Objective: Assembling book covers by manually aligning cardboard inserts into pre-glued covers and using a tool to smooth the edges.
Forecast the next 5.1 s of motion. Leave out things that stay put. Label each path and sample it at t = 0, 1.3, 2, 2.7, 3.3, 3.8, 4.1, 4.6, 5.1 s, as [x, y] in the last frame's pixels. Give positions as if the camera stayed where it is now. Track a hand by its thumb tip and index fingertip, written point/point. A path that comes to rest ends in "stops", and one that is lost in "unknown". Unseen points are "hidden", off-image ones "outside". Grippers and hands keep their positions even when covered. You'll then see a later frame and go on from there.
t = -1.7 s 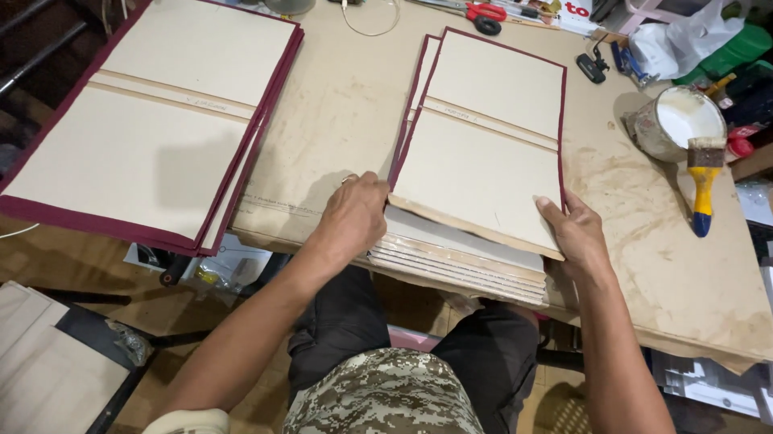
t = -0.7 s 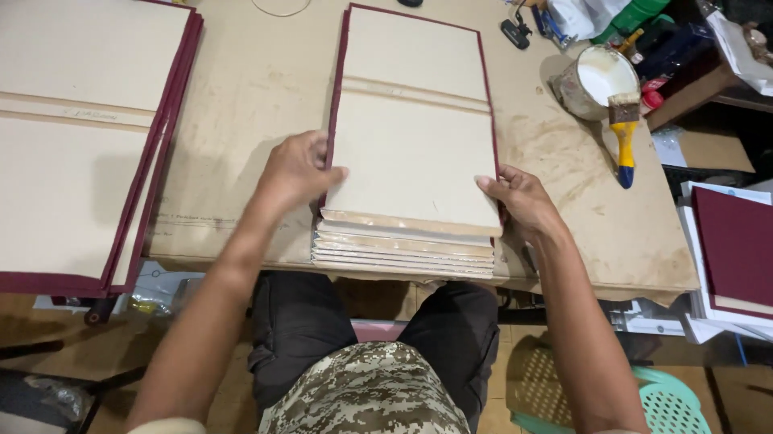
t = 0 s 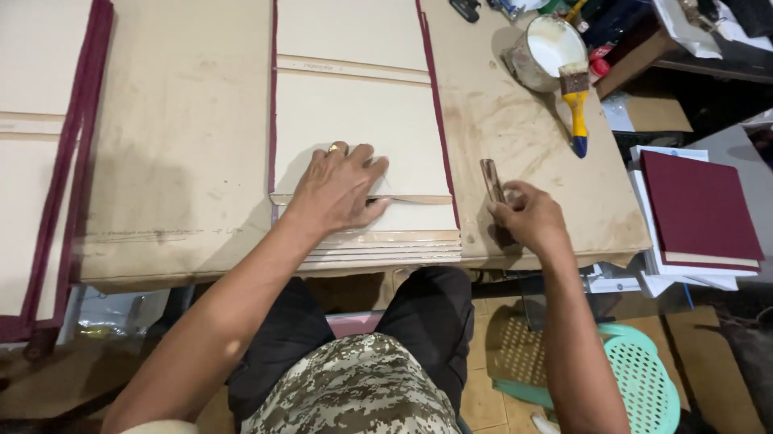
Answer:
maroon book cover with cream cardboard inserts: [354, 72] [349, 75] [349, 73] [348, 72] [351, 76] [345, 72] [342, 80] stops
flat wooden smoothing tool: [494, 188] [413, 205] [441, 182] [420, 177] [379, 205] [343, 202] [393, 180] [407, 178] [366, 178]
left hand: [381, 201]/[380, 171] [386, 191]/[387, 167] [383, 188]/[388, 166] [345, 194]/[356, 168] [325, 199]/[319, 165] [315, 194]/[318, 169] [279, 202]/[286, 167] [274, 194]/[289, 168] [272, 199]/[288, 163]
right hand: [490, 208]/[505, 188] [418, 215]/[412, 198] [436, 195]/[437, 178] [410, 194]/[413, 182] [380, 221]/[381, 210] [346, 218]/[350, 202] [376, 196]/[383, 186] [393, 189]/[399, 174] [361, 194]/[359, 173]

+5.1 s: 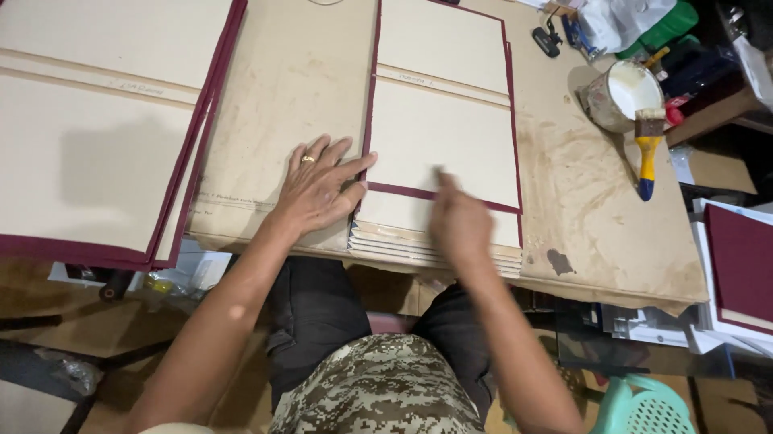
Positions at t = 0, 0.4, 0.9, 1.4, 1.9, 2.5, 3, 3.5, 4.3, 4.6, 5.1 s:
maroon book cover with cream cardboard inserts: [442, 90] [445, 87] [447, 89] [455, 96] [473, 141] [466, 133] [471, 124] [475, 127] [483, 132] stops
flat wooden smoothing tool: [442, 183] [391, 189] [557, 212] [559, 218] [560, 224] stops
left hand: [361, 188]/[376, 158] [362, 188]/[371, 162] [355, 179]/[365, 158] [372, 166]/[385, 152] [390, 90]/[396, 52] [398, 52]/[405, 45] [392, 61]/[385, 22] [392, 59]/[390, 20] [416, 50]/[420, 40] stops
right hand: [438, 197]/[436, 178] [397, 203]/[399, 184] [561, 207]/[563, 205] [541, 190]/[537, 181] [624, 130]/[628, 120] [562, 101]/[550, 101] [614, 96]/[620, 88] [609, 108]/[627, 93] [634, 108]/[604, 117] [622, 124]/[643, 95] [613, 116]/[617, 104]

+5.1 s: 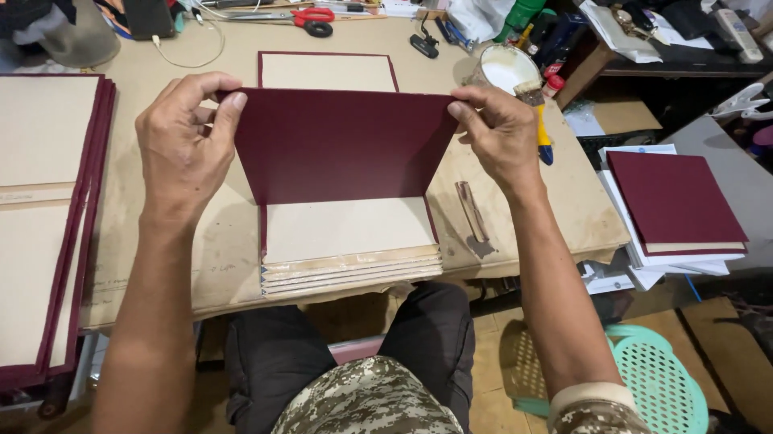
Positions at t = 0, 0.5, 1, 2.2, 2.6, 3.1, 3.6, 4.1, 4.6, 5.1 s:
maroon book cover with cream cardboard inserts: [343, 153] [343, 150] [341, 149] [318, 161] [308, 124] stops
left hand: [237, 94]/[237, 85] [357, 103]/[373, 86] [417, 106]/[450, 90] [351, 265]/[360, 248] [352, 220]/[362, 216] [352, 235]/[358, 212] [340, 232]/[345, 232] stops
right hand: [454, 105]/[454, 94] [448, 119]/[451, 120] [450, 123]/[451, 121] [428, 233]/[419, 235] [420, 201]/[412, 202] [394, 228]/[388, 213] [398, 229]/[390, 213] [409, 229]/[397, 208] [413, 232]/[399, 209] [412, 227]/[405, 207]

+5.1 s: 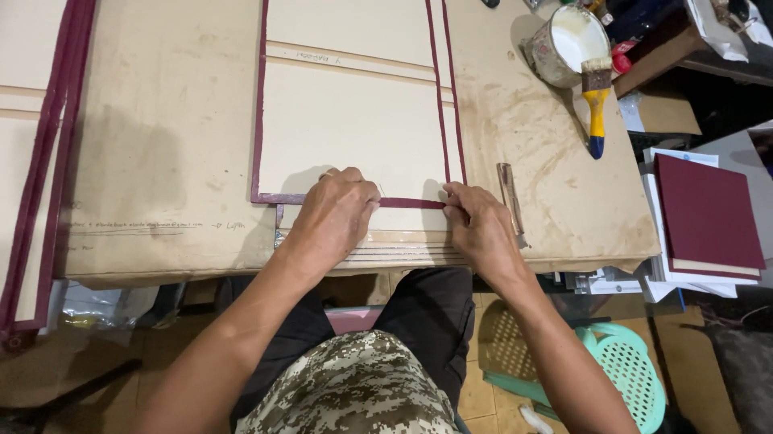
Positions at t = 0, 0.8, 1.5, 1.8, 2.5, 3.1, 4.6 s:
left hand: [368, 208]/[373, 210] [367, 206]/[372, 209] [369, 205]/[373, 204] [368, 205]/[374, 204] [374, 206]/[380, 204] [375, 209]/[380, 208] [350, 209]/[358, 206]
right hand: [446, 209]/[442, 185] [464, 210]/[454, 173] [456, 210]/[438, 189] [448, 207]/[439, 188] [429, 205]/[421, 193] [412, 208]/[407, 197] [415, 214]/[413, 188]

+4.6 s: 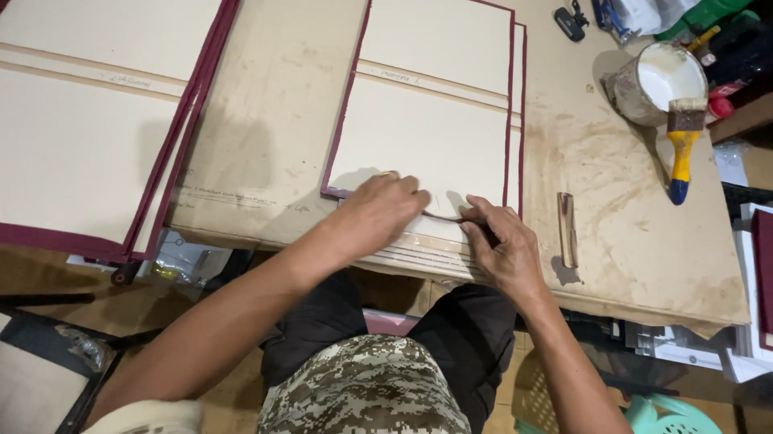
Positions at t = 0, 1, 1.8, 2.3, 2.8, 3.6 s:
maroon book cover with cream cardboard inserts: [432, 88] [428, 93] [448, 90] [444, 89] [440, 91] [451, 92]
left hand: [401, 209]/[409, 208] [374, 209]/[380, 213] [377, 192]/[379, 195] [371, 207]/[370, 213] [350, 217]/[351, 220] [447, 245]/[455, 240]
right hand: [463, 225]/[464, 198] [479, 233]/[478, 204] [500, 225]/[496, 212] [509, 239]/[489, 221] [512, 247]/[487, 234] [534, 242]/[525, 223]

